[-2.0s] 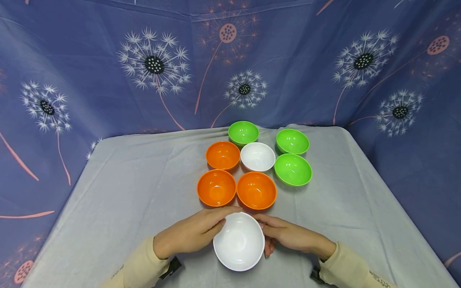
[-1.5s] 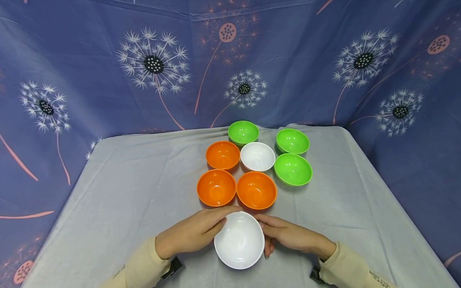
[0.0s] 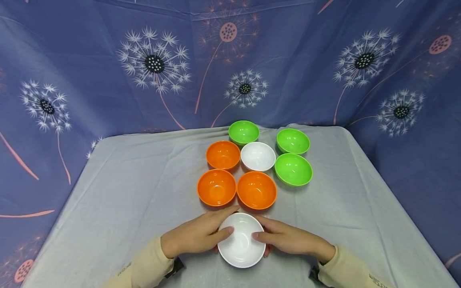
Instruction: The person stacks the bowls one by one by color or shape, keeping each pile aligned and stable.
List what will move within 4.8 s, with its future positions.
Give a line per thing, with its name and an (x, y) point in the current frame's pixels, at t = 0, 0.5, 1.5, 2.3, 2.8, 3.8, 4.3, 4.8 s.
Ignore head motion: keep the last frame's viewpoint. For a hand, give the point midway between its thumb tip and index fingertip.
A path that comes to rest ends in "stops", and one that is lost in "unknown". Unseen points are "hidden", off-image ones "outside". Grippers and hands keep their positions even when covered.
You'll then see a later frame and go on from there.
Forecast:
left hand: (243, 223) (244, 246) (243, 246) unknown
right hand: (252, 231) (252, 231) (269, 226) (273, 141) (270, 140) (267, 146) (266, 145) (269, 135)

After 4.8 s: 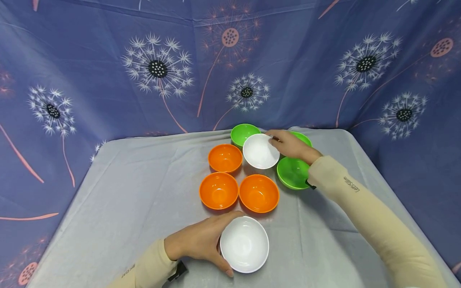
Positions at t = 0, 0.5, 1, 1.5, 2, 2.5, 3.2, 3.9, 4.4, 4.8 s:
white plastic bowl: (261, 151) (264, 155) (266, 166) (267, 173) (267, 178) (267, 183) (265, 191) (263, 200) (261, 209) (258, 217)
right hand: (271, 138) (275, 143) (276, 155) (278, 160) (278, 165) (278, 170) (276, 177) (273, 185) (271, 193) (269, 201)

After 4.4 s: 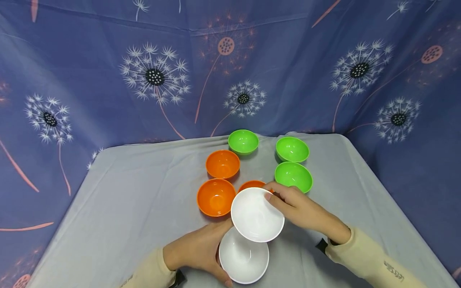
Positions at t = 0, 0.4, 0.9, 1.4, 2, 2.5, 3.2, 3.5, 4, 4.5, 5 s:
white plastic bowl: (258, 214) (255, 223) (252, 233) (250, 242) (249, 247) (249, 250) (247, 252) stops
right hand: (268, 198) (266, 207) (262, 215) (259, 223) (258, 229) (257, 230) (253, 231) stops

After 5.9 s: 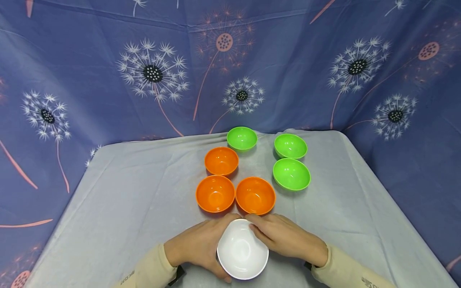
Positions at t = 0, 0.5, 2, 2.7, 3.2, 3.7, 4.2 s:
right hand: (251, 229) (251, 229) (296, 168) (307, 173) stops

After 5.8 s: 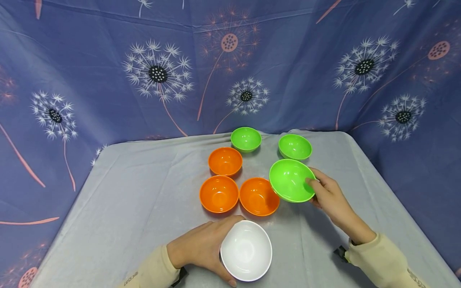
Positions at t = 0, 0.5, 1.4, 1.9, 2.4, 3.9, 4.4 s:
green plastic bowl: (293, 181) (287, 190) (275, 208) (268, 215) (264, 221) (260, 229) (257, 239)
right hand: (310, 174) (303, 180) (288, 196) (281, 203) (279, 208) (275, 216) (270, 222)

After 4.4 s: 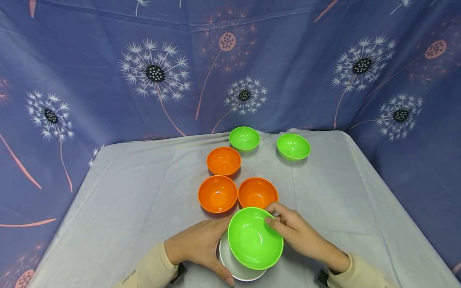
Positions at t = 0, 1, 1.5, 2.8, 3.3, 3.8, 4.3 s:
green plastic bowl: (256, 238) (251, 245) (249, 248) stops
right hand: (269, 222) (264, 228) (263, 231) (264, 235) stops

